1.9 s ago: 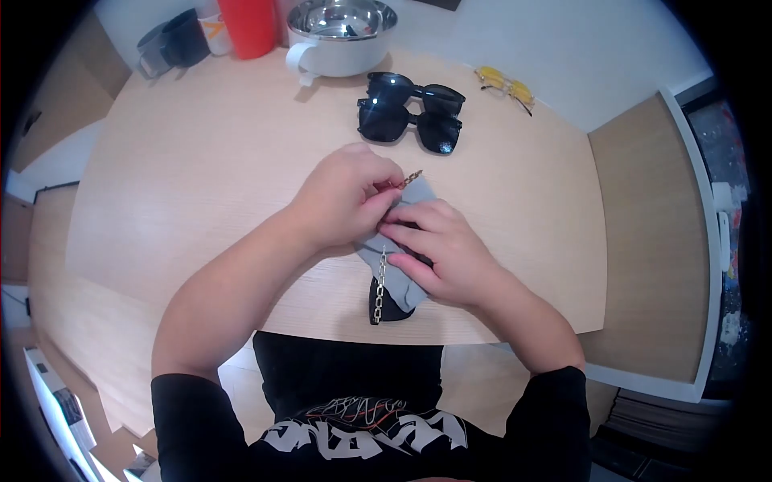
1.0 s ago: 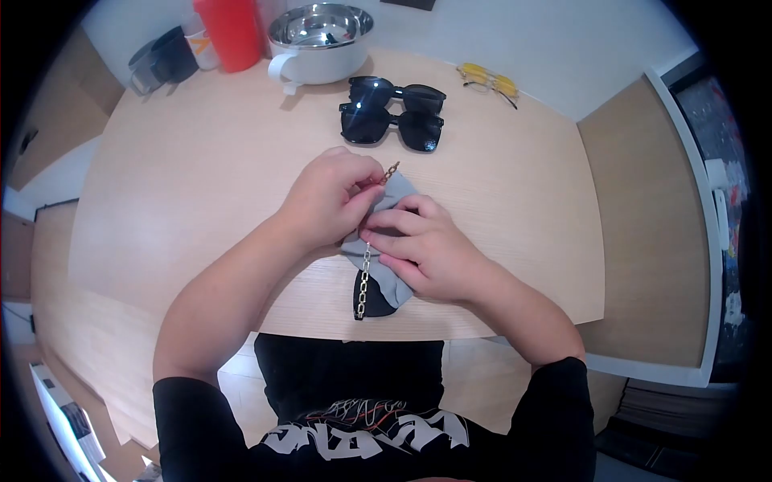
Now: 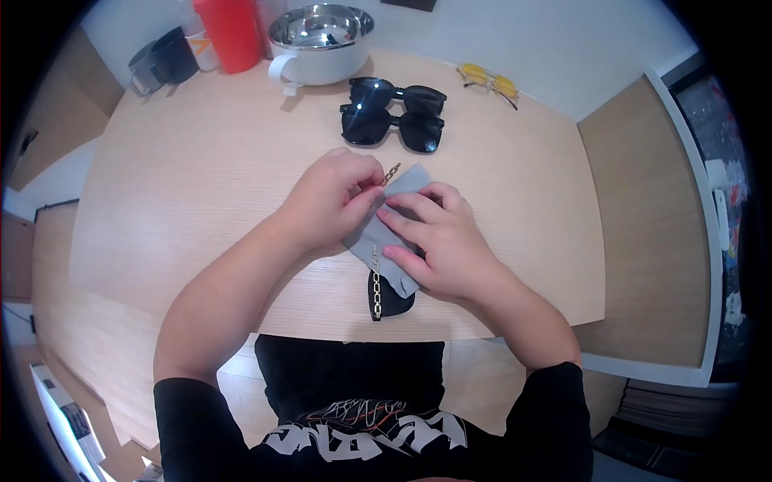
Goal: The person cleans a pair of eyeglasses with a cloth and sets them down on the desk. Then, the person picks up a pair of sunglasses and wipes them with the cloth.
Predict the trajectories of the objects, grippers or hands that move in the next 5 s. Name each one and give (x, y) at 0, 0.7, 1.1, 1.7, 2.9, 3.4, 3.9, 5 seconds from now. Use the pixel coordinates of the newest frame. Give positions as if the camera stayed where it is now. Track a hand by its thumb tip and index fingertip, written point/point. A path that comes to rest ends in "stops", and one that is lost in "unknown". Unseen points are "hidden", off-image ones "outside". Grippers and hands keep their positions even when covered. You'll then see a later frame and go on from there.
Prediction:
gray cleaning cloth: (392, 233) (388, 229) (394, 232) (396, 231) (399, 235) (401, 236) (401, 236) (407, 238)
right hand: (398, 249)/(387, 222) (398, 253)/(385, 226) (402, 256)/(386, 230) (403, 254)/(392, 226) (400, 262)/(383, 239) (403, 264)/(383, 238) (400, 261)/(381, 233) (409, 265)/(386, 238)

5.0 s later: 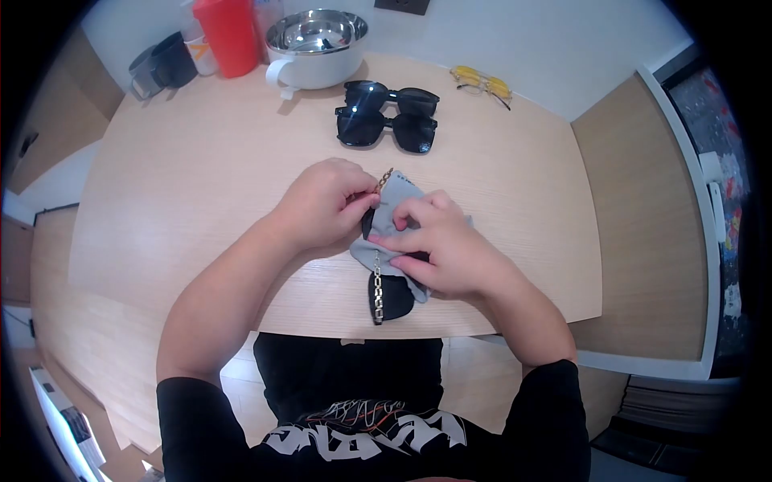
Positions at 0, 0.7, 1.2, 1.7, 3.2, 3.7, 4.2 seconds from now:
black sunglasses with gold chain arms: (379, 254) (377, 254) (366, 252) (371, 253) (377, 255) (375, 234) (371, 236)
gray cleaning cloth: (402, 236) (398, 234) (402, 247) (401, 244) (378, 264) (401, 268) (443, 262)
left hand: (370, 200)/(369, 199) (372, 199)/(369, 198) (370, 198)/(367, 197) (371, 198)/(360, 200) (366, 195)/(358, 196) (356, 174)/(352, 174) (353, 172)/(351, 170)
right hand: (404, 262)/(381, 236) (400, 259)/(385, 222) (393, 263)/(381, 247) (391, 257)/(373, 240) (387, 279)/(391, 265) (404, 263)/(416, 255) (454, 222)/(450, 226)

